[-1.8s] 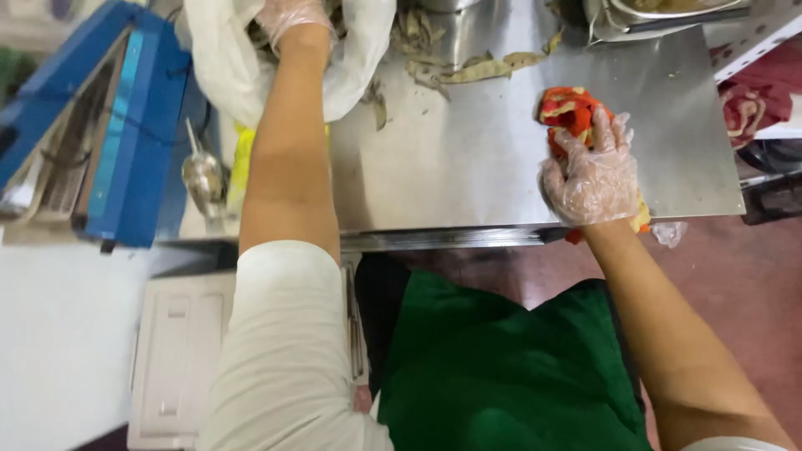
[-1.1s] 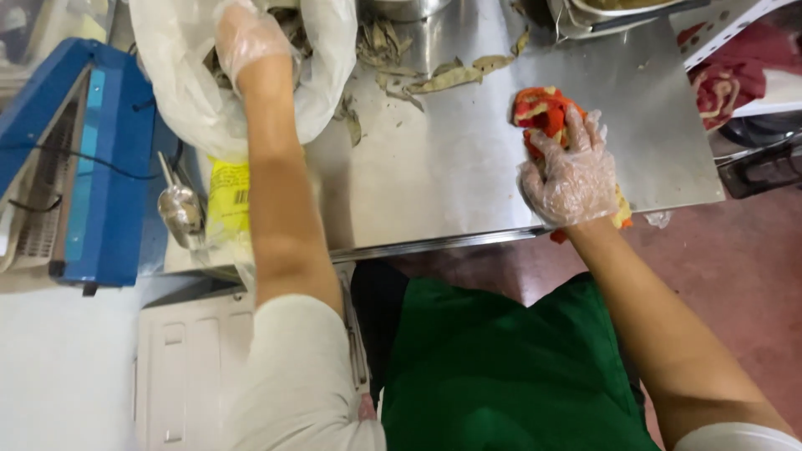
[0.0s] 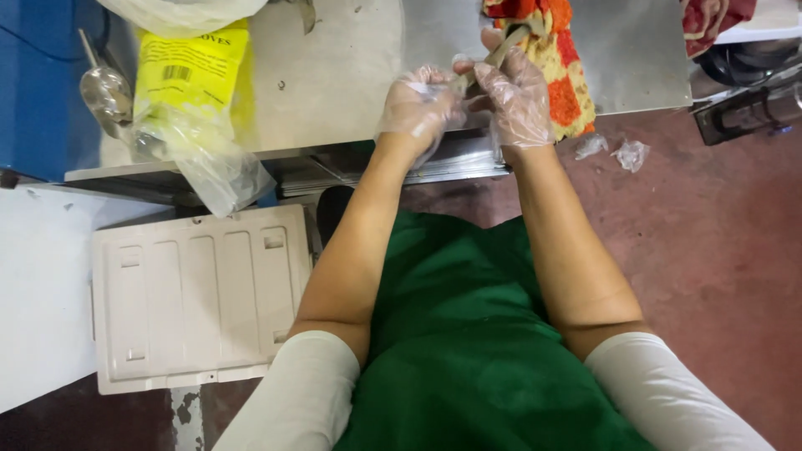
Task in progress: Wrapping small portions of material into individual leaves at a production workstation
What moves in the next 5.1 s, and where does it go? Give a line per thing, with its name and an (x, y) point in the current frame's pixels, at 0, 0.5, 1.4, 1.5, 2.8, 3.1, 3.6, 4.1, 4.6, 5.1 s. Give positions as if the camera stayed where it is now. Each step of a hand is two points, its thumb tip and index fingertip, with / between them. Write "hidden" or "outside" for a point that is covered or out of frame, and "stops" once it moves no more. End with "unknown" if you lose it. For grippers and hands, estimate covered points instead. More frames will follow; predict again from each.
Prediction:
large dried leaf: (496, 55) (490, 66) (489, 74) (489, 81) (482, 86) (475, 95) (473, 82) (465, 71) (438, 64) (445, 69)
left hand: (459, 92)/(458, 85) (457, 84)/(463, 86) (489, 109)/(482, 100) (494, 121)/(490, 105) (478, 90)/(468, 96) (468, 75)/(452, 92) (458, 78)/(441, 99) (455, 87)/(443, 95) (404, 84)/(387, 67) (432, 72)/(419, 83)
right hand: (476, 67)/(484, 33) (474, 87)/(491, 32) (500, 50)/(503, 37) (510, 43)/(517, 54) (506, 48)/(516, 61) (487, 45)/(494, 55) (512, 31)/(509, 61) (501, 32)/(492, 41) (475, 57)/(494, 63) (476, 47)/(488, 43)

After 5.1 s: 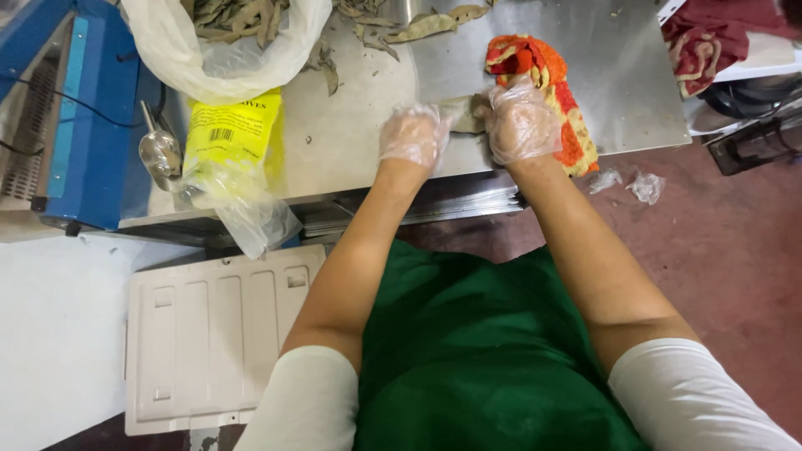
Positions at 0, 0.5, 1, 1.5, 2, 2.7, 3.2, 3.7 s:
orange and yellow patterned cloth: (549, 93) (529, 91) (484, 118) (497, 109) (521, 126) (501, 132) (477, 146) (463, 147)
left hand: (444, 119)/(433, 128) (458, 128)/(432, 112) (453, 150)/(442, 128) (453, 151)/(445, 124) (450, 151)/(446, 123) (452, 150)/(440, 122) (417, 152)/(409, 124) (410, 148)/(403, 125)
right hand: (484, 95)/(494, 92) (502, 74)/(531, 16) (439, 92)/(441, 90) (484, 85)/(450, 78) (506, 104)/(503, 80) (464, 103)/(447, 89) (435, 124)/(420, 110) (401, 117)/(404, 122)

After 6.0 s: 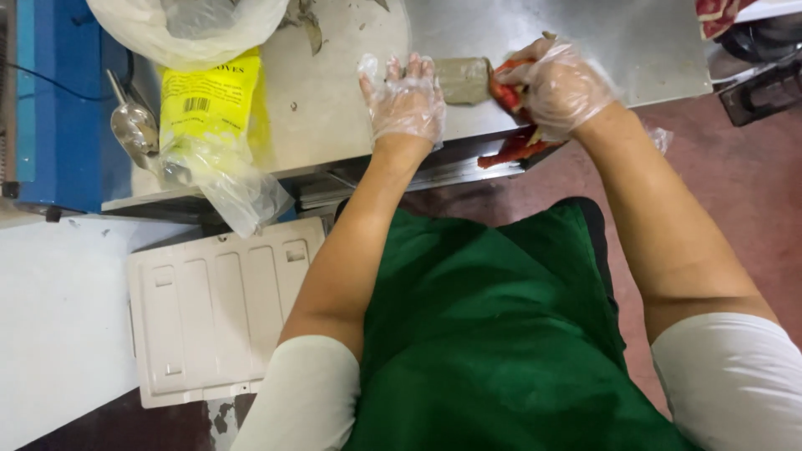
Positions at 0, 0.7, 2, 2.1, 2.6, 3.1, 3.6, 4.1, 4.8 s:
orange and yellow patterned cloth: (526, 106) (516, 102) (518, 97) (503, 110) (532, 97) (522, 102) (499, 103) (536, 108) (549, 89)
large dried leaf: (456, 81) (462, 87) (457, 77) (444, 87) (462, 70) (458, 73) (449, 78) (463, 71) (434, 66)
left hand: (435, 109)/(428, 65) (457, 125)/(465, 84) (438, 74)/(427, 88) (423, 84)/(420, 79) (441, 72)/(417, 84) (438, 75)/(411, 83) (431, 80)/(411, 78) (438, 77)/(413, 83) (402, 43)/(401, 49)
right hand: (507, 102)/(499, 79) (502, 71)/(482, 57) (531, 64)/(483, 44) (478, 78)/(458, 72) (540, 93)/(497, 38) (510, 96)/(491, 42) (470, 58)/(470, 67) (492, 38)/(511, 49) (571, 44)/(556, 2)

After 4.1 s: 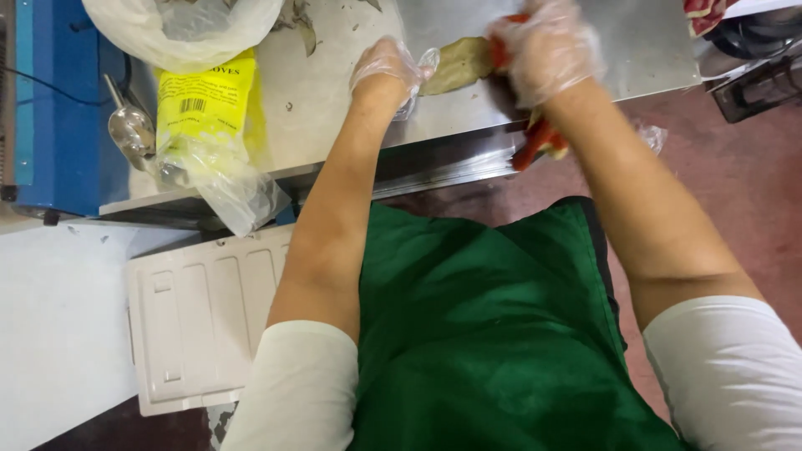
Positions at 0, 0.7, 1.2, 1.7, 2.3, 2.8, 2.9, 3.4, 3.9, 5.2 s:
orange and yellow patterned cloth: (529, 100) (542, 81) (534, 80) (499, 86) (476, 97) (490, 92) (497, 87) (478, 105) (548, 86) (540, 83)
large dried leaf: (456, 65) (427, 60) (430, 108) (448, 71) (437, 85) (443, 77) (446, 70) (445, 68) (453, 62) hidden
left hand: (431, 71)/(406, 78) (394, 37)/(394, 43) (466, 60)/(473, 45) (469, 139)/(450, 90) (473, 158)/(450, 99) (477, 153)/(452, 94) (478, 150)/(453, 95) (476, 155)/(448, 101) (471, 100)/(451, 76) unknown
right hand: (484, 31)/(503, 42) (563, 36)/outside (554, 42)/outside (503, 51)/(483, 33) (435, 66)/(441, 66) (464, 81)/(460, 43) (478, 79)/(459, 41) (456, 72)/(452, 73) (569, 38)/(542, 15) (532, 30)/(533, 67)

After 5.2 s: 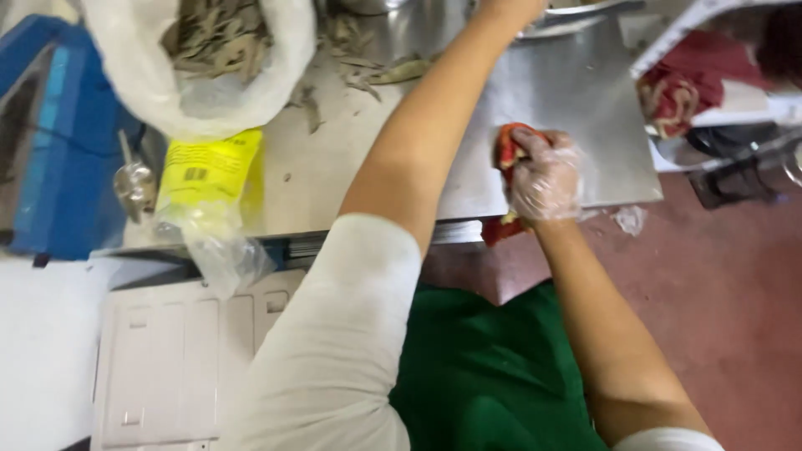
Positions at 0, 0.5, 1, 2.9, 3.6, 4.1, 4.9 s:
orange and yellow patterned cloth: (514, 178) (509, 178) (517, 174) (511, 152) stops
small dried leaf: hidden hidden hidden hidden (440, 144) (429, 160) (414, 138)
right hand: (510, 132)/(509, 163) (511, 135)/(513, 157) (525, 120)/(524, 125) (486, 149)/(470, 130) (495, 153)/(514, 96) (438, 168)/(447, 160) (431, 162)/(439, 165)

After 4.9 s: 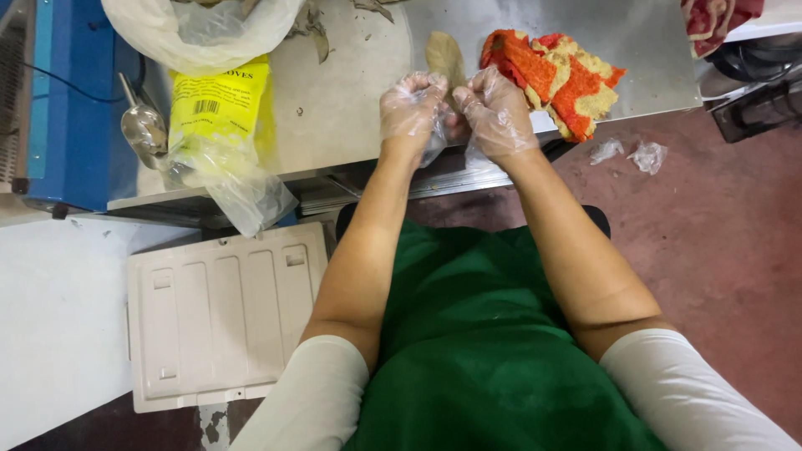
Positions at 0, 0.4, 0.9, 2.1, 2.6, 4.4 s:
orange and yellow patterned cloth: (554, 78) (552, 78) (521, 86) (526, 76) (539, 75) (569, 73)
small dried leaf: (444, 65) (454, 87) (433, 98) (418, 106) (426, 100) (436, 87)
left hand: (445, 82)/(439, 87) (441, 88)/(434, 90) (430, 113)/(424, 119) (430, 137)/(431, 127) (425, 132)/(428, 111) (393, 89)/(416, 70)
right hand: (462, 92)/(471, 93) (495, 86)/(496, 38) (450, 76)/(455, 89) (439, 99)/(425, 81) (462, 110)/(442, 84) (489, 61)/(476, 42)

